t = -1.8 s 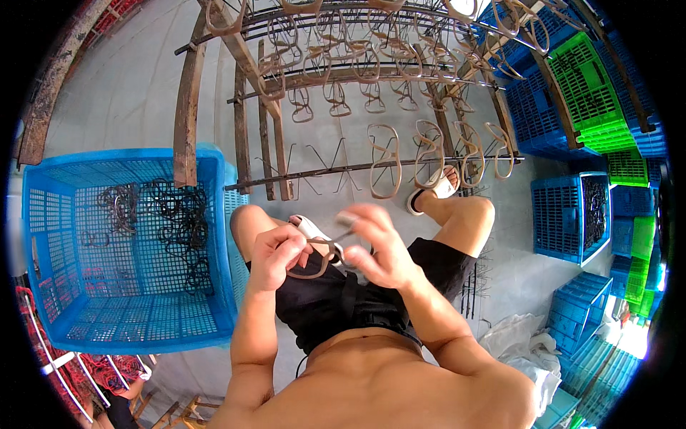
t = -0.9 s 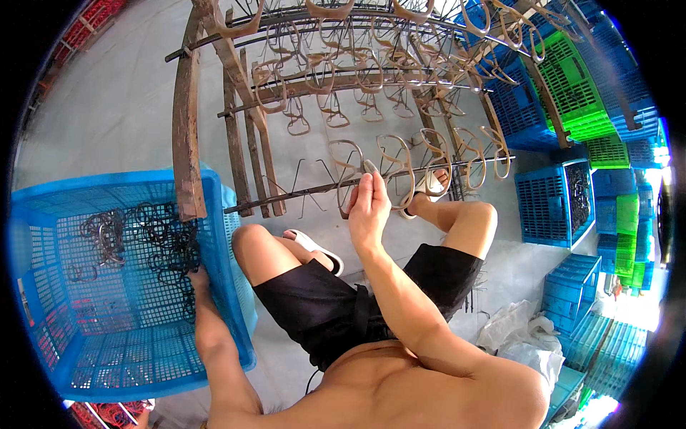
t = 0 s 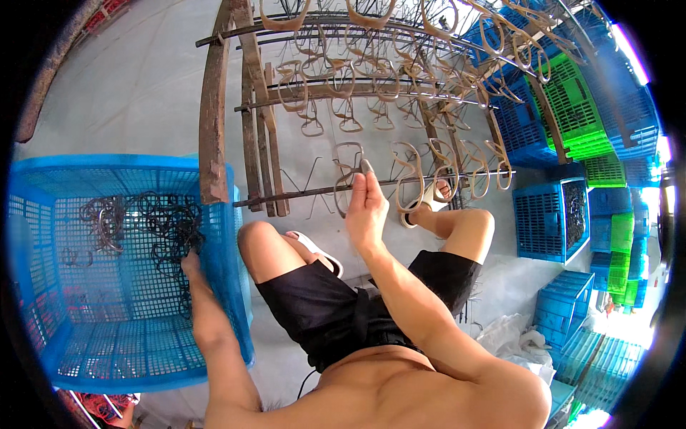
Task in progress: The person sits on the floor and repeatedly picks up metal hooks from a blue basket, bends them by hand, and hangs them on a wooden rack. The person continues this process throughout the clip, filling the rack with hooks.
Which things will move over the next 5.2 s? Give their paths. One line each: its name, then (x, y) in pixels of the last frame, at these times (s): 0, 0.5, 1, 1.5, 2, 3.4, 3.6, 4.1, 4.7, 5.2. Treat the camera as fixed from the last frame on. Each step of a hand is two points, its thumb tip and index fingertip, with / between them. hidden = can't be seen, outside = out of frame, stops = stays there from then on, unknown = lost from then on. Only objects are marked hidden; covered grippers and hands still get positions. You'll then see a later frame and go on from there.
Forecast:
brown eyeglass frame: (349, 179) (332, 175) (352, 180) stops
brown eyeglass frame: hidden (180, 241) (276, 269) (317, 289) (310, 240) (286, 249) (302, 249) (303, 185) (303, 181) (283, 183)
left hand: (187, 248)/(183, 257) (187, 245)/(182, 251) (269, 280)/(254, 257) (314, 291)/(330, 278) (284, 238)/(287, 233) (239, 241)/(255, 232) (250, 205)/(266, 197) (280, 196)/(281, 195) (279, 195)/(285, 194) (271, 198)/(275, 199)
right hand: (356, 176)/(354, 184) (353, 174)/(349, 183) (337, 237)/(352, 205) (320, 277)/(308, 248) (289, 256)/(284, 249) (333, 280)/(336, 213) (322, 244)/(317, 233) (317, 188)/(313, 196) (312, 188)/(307, 192) (290, 198)/(289, 192)

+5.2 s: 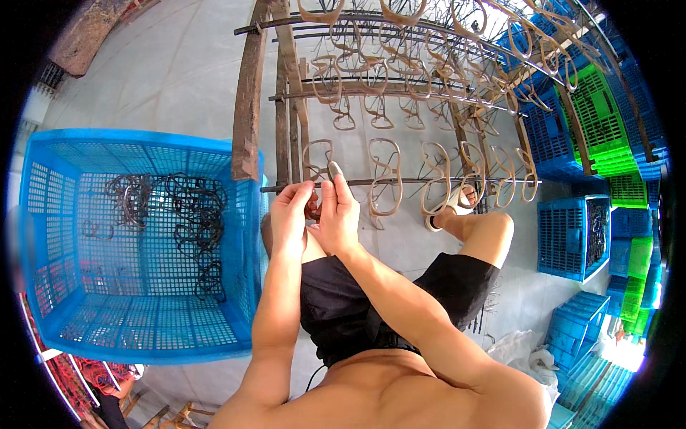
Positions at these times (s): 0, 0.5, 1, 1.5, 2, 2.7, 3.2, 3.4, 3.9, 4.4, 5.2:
brown eyeglass frame: (318, 175) (325, 175) (353, 188) stops
brown eyeglass frame: hidden hidden hidden (219, 218) (221, 223) (539, 176) (521, 167) (520, 164) (518, 164) (518, 166) (536, 171)
brown eyeglass frame: hidden hidden hidden hidden hidden hidden hidden hidden hidden (210, 249) (260, 257)
left hand: (307, 184)/(310, 186) (308, 183)/(313, 189) (310, 174)/(312, 187) (232, 227)/(219, 224) (228, 245)/(226, 232) (162, 249)/(167, 246) (185, 264)/(187, 263) (193, 262)/(195, 261) (199, 256)/(201, 253) (200, 256)/(201, 252) (250, 272)/(260, 272)
right hand: (325, 186)/(325, 181) (333, 183)/(333, 175) (354, 221)/(355, 217) (365, 248)/(368, 246) (231, 230)/(234, 229) (551, 188)/(546, 184) (535, 174)/(532, 177) (534, 172)/(529, 172) (530, 169)/(524, 168) (530, 169)/(524, 168) (538, 175)/(543, 178)

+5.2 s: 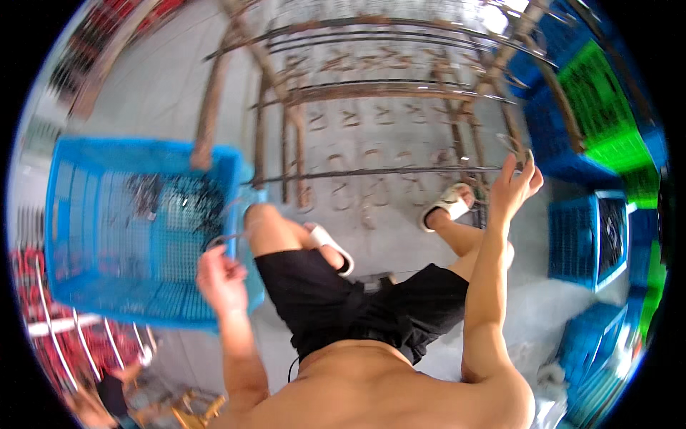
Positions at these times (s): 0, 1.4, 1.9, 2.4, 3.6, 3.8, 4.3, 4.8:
brown eyeglass frame: (223, 242) (484, 156) (479, 156) stops
brown eyeglass frame: hidden hidden hidden hidden (442, 151) (438, 149) (429, 157) (439, 155)
brown eyeglass frame: hidden hidden hidden hidden (288, 258) (306, 248) (337, 241) (346, 257)
left hand: (212, 253)/(222, 254) (214, 249)/(216, 253) (219, 242)/(217, 242) (190, 225)/(191, 225) (264, 259)/(261, 247) (284, 256)/(285, 249) (310, 241)/(311, 245) (320, 250)/(319, 255)
right hand: (514, 157)/(522, 160) (503, 164)/(497, 165) (492, 161)/(484, 161) (497, 158)/(491, 154) (457, 159)/(449, 159) (451, 155)/(442, 162) (438, 157)/(434, 160) (417, 182)/(436, 161)

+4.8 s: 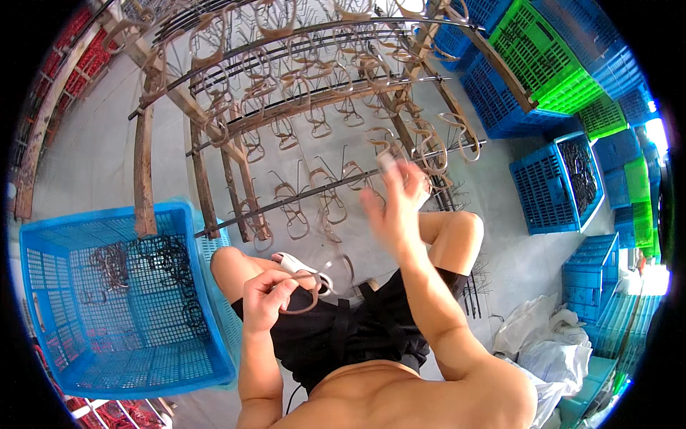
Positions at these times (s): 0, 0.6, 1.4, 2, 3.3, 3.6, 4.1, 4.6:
brown eyeglass frame: (317, 282) (350, 171) (340, 169) (332, 168) (345, 171) stops
brown eyeglass frame: hidden hidden hidden hidden (180, 311) (166, 315) (168, 296) (175, 289)
left hand: (289, 282)/(291, 286) (192, 284)/(184, 287) (192, 277)/(187, 283) (181, 269)/(183, 268) (184, 315)/(168, 299) (167, 320)/(163, 315) (155, 313)/(153, 305) (161, 306)/(162, 296)
right hand: (369, 189)/(384, 162) (363, 162)/(355, 164) (349, 166)/(347, 174) (341, 166)/(342, 170) (322, 191)/(318, 185) (316, 185)/(311, 195) (296, 182)/(292, 192) (305, 181)/(304, 185)

